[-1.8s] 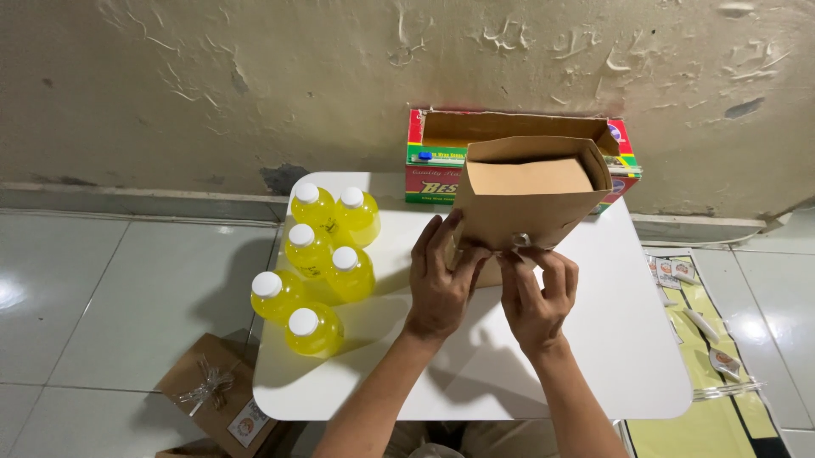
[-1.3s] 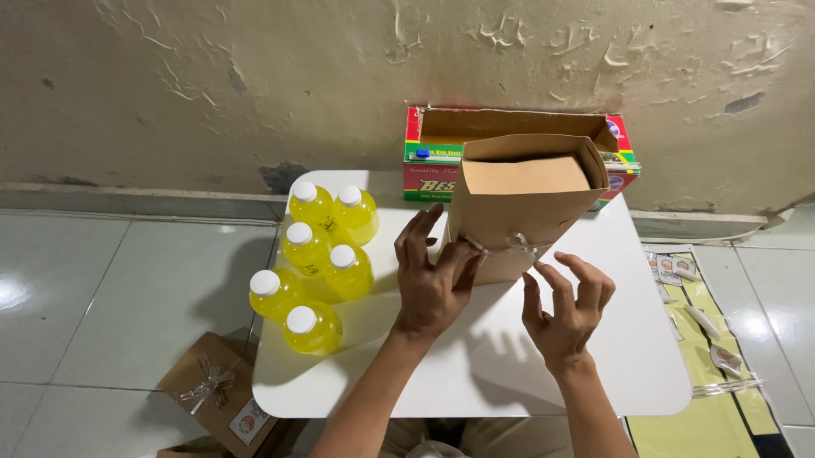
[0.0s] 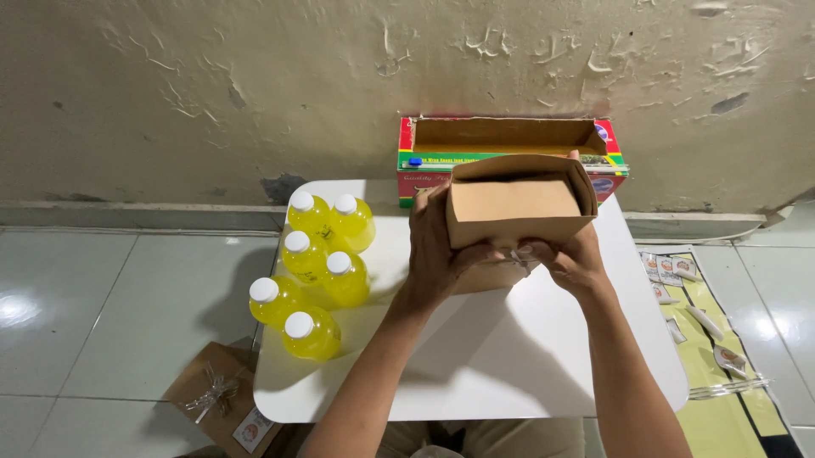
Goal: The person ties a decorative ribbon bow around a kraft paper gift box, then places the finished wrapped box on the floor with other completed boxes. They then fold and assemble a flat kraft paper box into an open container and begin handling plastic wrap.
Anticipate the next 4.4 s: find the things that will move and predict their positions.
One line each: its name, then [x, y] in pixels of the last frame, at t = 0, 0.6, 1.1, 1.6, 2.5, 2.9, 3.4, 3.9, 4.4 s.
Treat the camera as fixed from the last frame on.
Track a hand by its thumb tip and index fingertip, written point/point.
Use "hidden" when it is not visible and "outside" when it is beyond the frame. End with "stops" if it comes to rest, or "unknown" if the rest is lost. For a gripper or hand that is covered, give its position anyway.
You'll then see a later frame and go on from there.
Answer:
kraft gift box with silver bow: [516, 223] [525, 353] [503, 364] [503, 362] [502, 369] [498, 371] [498, 373] [500, 381] [492, 386]
left hand: [505, 266]/[457, 190] [499, 390]/[504, 365] [446, 395]/[448, 352] [469, 428]/[450, 359] outside/[441, 377] outside/[447, 377] outside/[447, 377] outside/[427, 388] [470, 445]/[483, 430]
right hand: [519, 251]/[522, 232] [557, 377]/[590, 347] [566, 404]/[559, 352] [562, 386]/[553, 360] [510, 253]/[486, 254] [503, 257]/[494, 271] [509, 252]/[510, 277] [512, 252]/[519, 280] [507, 254]/[517, 284]

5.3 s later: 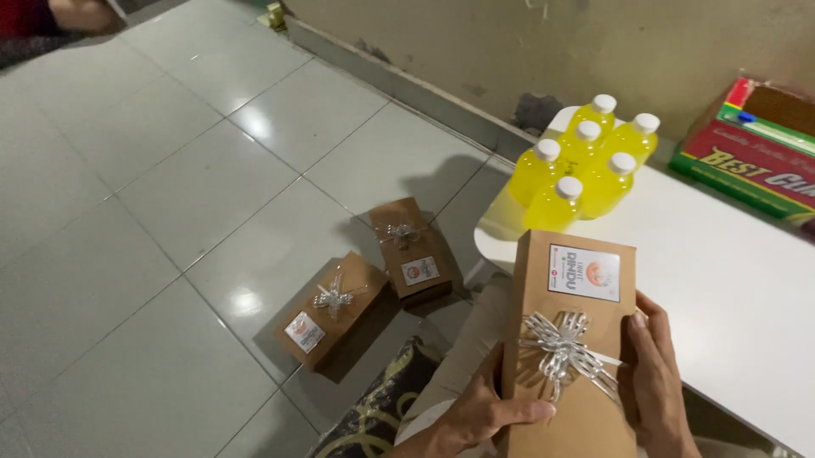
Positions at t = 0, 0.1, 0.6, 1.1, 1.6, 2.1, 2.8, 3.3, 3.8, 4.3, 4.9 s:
kraft gift box with silver bow: [570, 346] [536, 340] [385, 341] [369, 370] [356, 351] [353, 348] [362, 342] hidden hidden hidden hidden
left hand: [543, 409]/[542, 352] [515, 405]/[512, 343] [355, 373]/[372, 336] [337, 386]/[349, 367] [321, 346]/[328, 344] [330, 354]/[326, 348] [456, 335]/[451, 312] [761, 394]/[768, 371] [762, 404]/[770, 372] [760, 393]/[775, 373] outside
right hand: [634, 315]/[625, 294] [599, 313]/[586, 289] [427, 312]/[427, 325] [404, 352]/[414, 351] [386, 341]/[398, 343] [389, 346]/[396, 344] [444, 316]/[427, 305] [754, 369]/[728, 331] [795, 381]/[794, 354] [794, 379]/[801, 354] outside

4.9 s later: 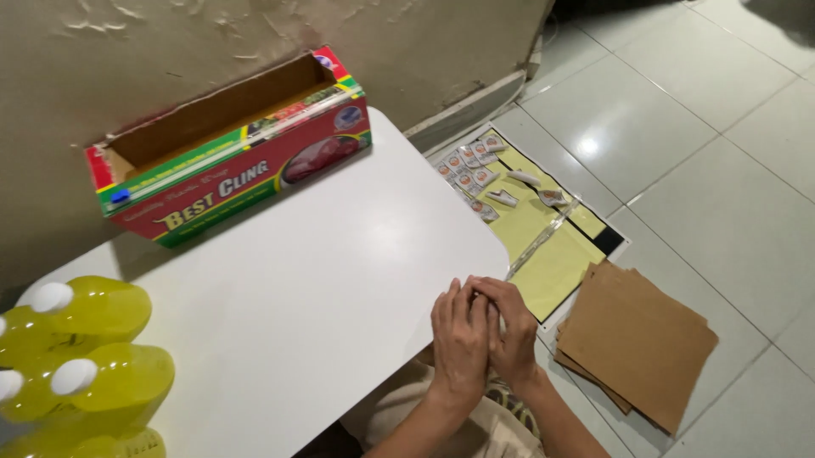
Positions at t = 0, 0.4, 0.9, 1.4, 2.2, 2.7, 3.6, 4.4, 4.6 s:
foldable kraft box blank with flaps: [639, 346] [639, 346] [644, 365] [624, 305] [456, 311] outside [284, 368] stops
left hand: [488, 316]/[482, 290] [554, 375]/[569, 336] [557, 378]/[542, 362] [586, 332]/[594, 341] [401, 373]/[424, 332] outside/[309, 427] [294, 438]/[291, 388] [318, 418]/[292, 394] [313, 417]/[295, 394]
right hand: [483, 304]/[476, 284] [561, 353]/[572, 332] [562, 390]/[577, 360] [585, 343]/[601, 325] [395, 422]/[394, 375] outside/[360, 447] [441, 316]/[423, 292] [420, 332]/[401, 304] [431, 323]/[412, 303]

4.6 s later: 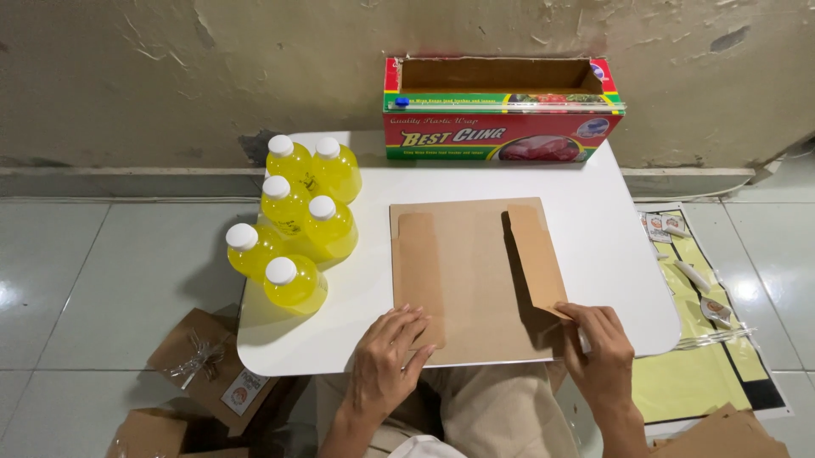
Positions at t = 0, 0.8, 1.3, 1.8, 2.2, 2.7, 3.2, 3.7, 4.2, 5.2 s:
foldable kraft box blank with flaps: [476, 281] [483, 288] [484, 289] [512, 288] [532, 300] [513, 305] [487, 305] [485, 284] [482, 275] [468, 280]
left hand: [429, 348]/[426, 320] [444, 363]/[433, 318] [447, 364]/[433, 315] [458, 358]/[420, 295] [462, 356]/[470, 330] [440, 397]/[443, 324] [396, 393]/[420, 322] [420, 332]/[415, 312] [403, 317]/[402, 294] [416, 332]/[434, 308]
right hand: [564, 334]/[559, 305] [600, 335]/[606, 325] [576, 367]/[595, 322] [591, 380]/[597, 338] [638, 385]/[630, 362] [620, 381]/[621, 342] [584, 372]/[581, 335] [569, 332]/[576, 327] [571, 309]/[574, 310] [548, 327]/[533, 302]

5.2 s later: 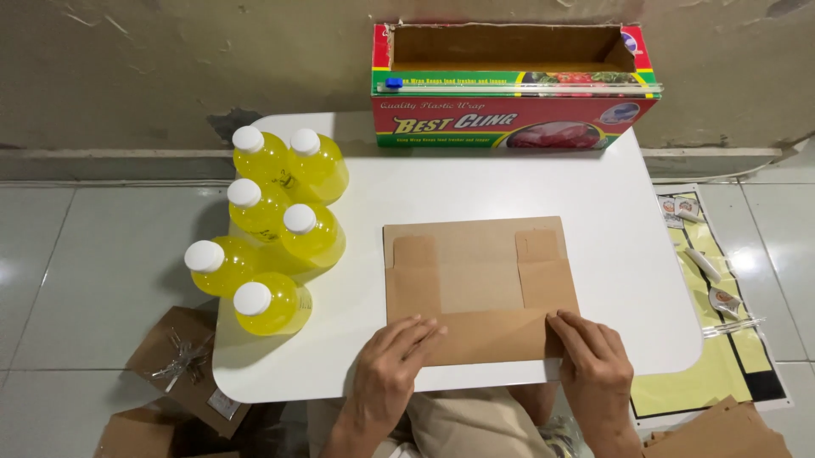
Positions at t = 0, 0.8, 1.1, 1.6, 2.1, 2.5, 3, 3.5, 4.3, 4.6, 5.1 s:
foldable kraft box blank with flaps: [480, 290] [475, 322] [477, 326] [478, 327] [480, 324] [511, 353] [520, 362] [506, 336] [499, 311] [497, 316] [491, 328]
left hand: [420, 351]/[441, 327] [436, 402]/[452, 385] [466, 417]/[462, 393] [466, 427]/[466, 404] [500, 411]/[494, 422] outside [414, 353]/[438, 343] [405, 357]/[427, 356] [440, 349]/[445, 306] [458, 371]/[484, 348] [463, 387]/[488, 372]
right hand: [568, 343]/[554, 317] [527, 395]/[521, 345] [472, 399]/[462, 373] [539, 368]/[522, 351] [510, 389]/[500, 377] [577, 384]/[576, 374] [576, 345]/[571, 317] [634, 450]/[610, 369] [535, 368]/[541, 339] [521, 395]/[539, 347] [525, 391]/[533, 363]

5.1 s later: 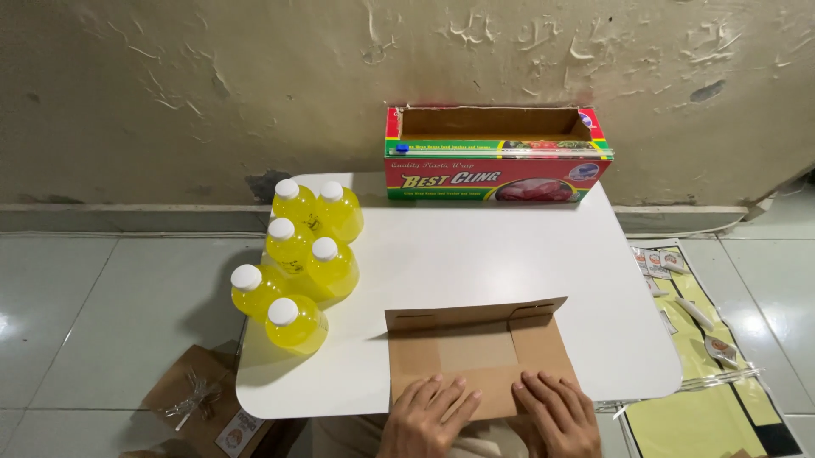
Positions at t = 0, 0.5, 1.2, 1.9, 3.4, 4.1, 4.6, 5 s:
foldable kraft box blank with flaps: [479, 356] [474, 362] [464, 351] [463, 327] [507, 324] [498, 330] [507, 331] [509, 326]
left hand: [455, 411]/[477, 394] [453, 407]/[464, 396] [450, 411]/[448, 376] [405, 371]/[416, 374] [467, 293]/[442, 251] [429, 253]/[436, 250] [432, 247]/[423, 284] [432, 248]/[420, 286]
right hand: [513, 417]/[517, 387] [505, 405]/[499, 392] [550, 404]/[545, 392] [502, 360]/[500, 306] [581, 309]/[616, 273] [606, 322]/[610, 291] [605, 289]/[592, 268] [576, 284]/[585, 265]

